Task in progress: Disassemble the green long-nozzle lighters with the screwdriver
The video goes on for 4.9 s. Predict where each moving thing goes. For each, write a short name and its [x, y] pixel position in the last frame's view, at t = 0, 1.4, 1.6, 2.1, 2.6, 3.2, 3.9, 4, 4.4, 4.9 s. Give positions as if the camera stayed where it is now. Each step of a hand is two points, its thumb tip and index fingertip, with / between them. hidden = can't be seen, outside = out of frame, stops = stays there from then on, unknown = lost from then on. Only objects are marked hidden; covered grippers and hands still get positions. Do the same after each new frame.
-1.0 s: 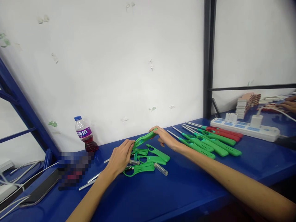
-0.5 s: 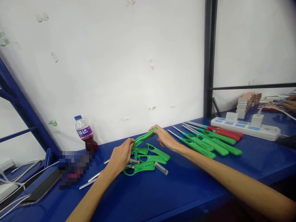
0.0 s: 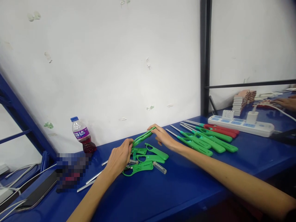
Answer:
green lighter shell half: hidden hidden hidden hidden hidden hidden [143, 134] [144, 130] [153, 124] [148, 121]
left hand: [131, 145]/[132, 143] [130, 144]/[132, 139] [129, 144]/[131, 141] [129, 145]/[130, 145] [131, 143]/[133, 140] [130, 144]/[132, 141] [133, 143]/[126, 130] [133, 143]/[127, 130] [134, 144]/[135, 145] [130, 143]/[131, 146]
right hand: [152, 131]/[148, 131] [153, 133]/[148, 131] [153, 134]/[147, 132] [152, 134]/[147, 132] [150, 132]/[147, 133] [145, 143]/[146, 142] [145, 139]/[149, 137] [146, 136]/[150, 135] [151, 126]/[156, 129] [148, 129]/[151, 128]

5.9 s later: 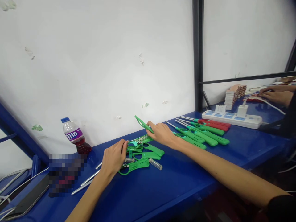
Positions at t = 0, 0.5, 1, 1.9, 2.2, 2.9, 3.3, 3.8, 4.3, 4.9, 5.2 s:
green long-nozzle lighter (main body): [140, 141] [140, 141] [140, 140] [141, 139] [141, 138] [141, 134] [141, 133] [155, 117] [142, 132] [142, 133] [142, 134]
green lighter shell half: [145, 125] [146, 125] [156, 134] hidden hidden [161, 141] stops
metal lighter nozzle with wires: hidden hidden hidden hidden hidden [102, 162] [102, 161] [101, 163] [100, 164] [98, 169] [99, 169]
left hand: [127, 143]/[126, 148] [127, 142]/[126, 148] [127, 143]/[126, 149] [130, 145]/[130, 147] [130, 144]/[131, 142] [132, 143]/[132, 144] [132, 142]/[132, 143] [113, 138]/[116, 139] [127, 143]/[128, 147] [130, 151]/[127, 148] [131, 151]/[129, 149]
right hand: [148, 131]/[148, 127] [146, 127]/[148, 129] [155, 136]/[157, 131] [142, 141]/[144, 138] [142, 139]/[145, 137] [143, 133]/[146, 132] [143, 131]/[145, 130] [158, 119]/[161, 117] [147, 129]/[150, 130] [147, 129]/[151, 133] [146, 130]/[151, 134]

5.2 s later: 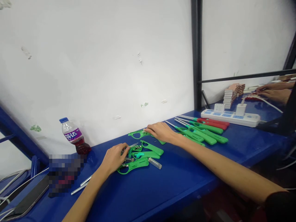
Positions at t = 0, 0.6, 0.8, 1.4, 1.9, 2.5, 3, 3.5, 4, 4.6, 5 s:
green long-nozzle lighter (main body): [141, 134] [140, 142] [139, 145] [139, 148] [138, 149] [138, 149] stops
left hand: [131, 150]/[128, 149] [130, 144]/[130, 144] [134, 145]/[135, 141] [134, 146]/[136, 144] [132, 145]/[134, 144] [132, 144]/[132, 143] [132, 145]/[134, 143] [130, 145]/[134, 145] [126, 146]/[133, 145] [130, 144]/[133, 143] [128, 143]/[130, 143]
right hand: [145, 130]/[150, 133] [141, 135]/[148, 140] [140, 139]/[144, 141] [137, 143]/[141, 143] [138, 145]/[142, 143] [138, 143]/[142, 142] [138, 143]/[141, 141] [138, 143]/[141, 141] [138, 144]/[141, 141] [138, 142]/[143, 141] [139, 136]/[143, 138]

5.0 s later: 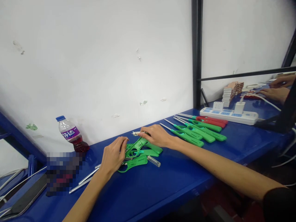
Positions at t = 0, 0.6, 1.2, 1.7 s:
green long-nozzle lighter (main body): [138, 145] [141, 167] [141, 175] [141, 175]
clear lighter gas tank: [138, 134] [138, 146] [138, 152] [139, 147]
left hand: [126, 142]/[128, 141] [131, 146]/[134, 148] stops
right hand: [137, 134]/[142, 136] [136, 146]/[145, 148] [137, 156]/[145, 155] [136, 150]/[143, 149]

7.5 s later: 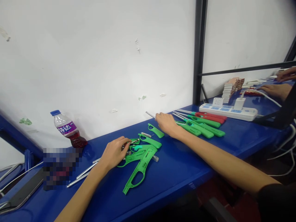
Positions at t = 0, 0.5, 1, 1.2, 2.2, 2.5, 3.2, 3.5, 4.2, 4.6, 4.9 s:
green long-nozzle lighter: [175, 129] [167, 124] [159, 121] [159, 121] [140, 130] [133, 130] [129, 128] [129, 128] [131, 128] [130, 130] [130, 131]
small screwdriver: hidden hidden [164, 123] [165, 123] [166, 128] [170, 125] [171, 124] [169, 127] [164, 134] [166, 136] [165, 136]
left hand: [130, 142]/[132, 144] [129, 142]/[132, 141] [129, 140]/[128, 135] [129, 139]/[127, 142] [126, 141]/[128, 133] [122, 138]/[125, 131] [119, 137]/[121, 130] [119, 137]/[121, 131] [118, 137]/[120, 132] [119, 138]/[121, 129] [114, 141]/[128, 128]
right hand: [156, 125]/[157, 118] [151, 124]/[150, 119] [145, 131]/[138, 131] [144, 132]/[137, 133] [141, 133]/[139, 130] [140, 131]/[139, 124] [142, 125]/[138, 116] [141, 121]/[138, 116] [140, 119]/[144, 125] [139, 123]/[145, 127] [137, 127]/[144, 130]

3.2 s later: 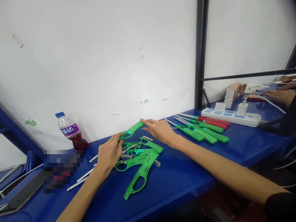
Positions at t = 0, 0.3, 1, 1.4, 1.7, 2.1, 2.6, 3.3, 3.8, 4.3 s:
green long-nozzle lighter: [131, 131] [131, 131] [133, 131] [132, 133] [133, 134] [130, 137] [127, 135] stops
small screwdriver: [173, 128] [171, 131] [166, 138] [168, 140] [167, 140] [161, 137] [147, 119] [147, 120] [148, 118] [148, 117]
left hand: [121, 140]/[123, 133] [121, 140]/[123, 133] [120, 140]/[122, 134] [121, 141]/[124, 132] [116, 144]/[130, 131] [126, 142]/[126, 135] [125, 140]/[124, 130] [126, 139]/[127, 129] stops
right hand: [144, 129]/[140, 120] [143, 125]/[141, 120] [143, 123]/[146, 128] [141, 127]/[148, 131] [139, 130]/[146, 133] [147, 126]/[145, 125] [146, 115]/[147, 114] [144, 120]/[145, 119] [146, 119]/[146, 117] [147, 117]/[147, 116]

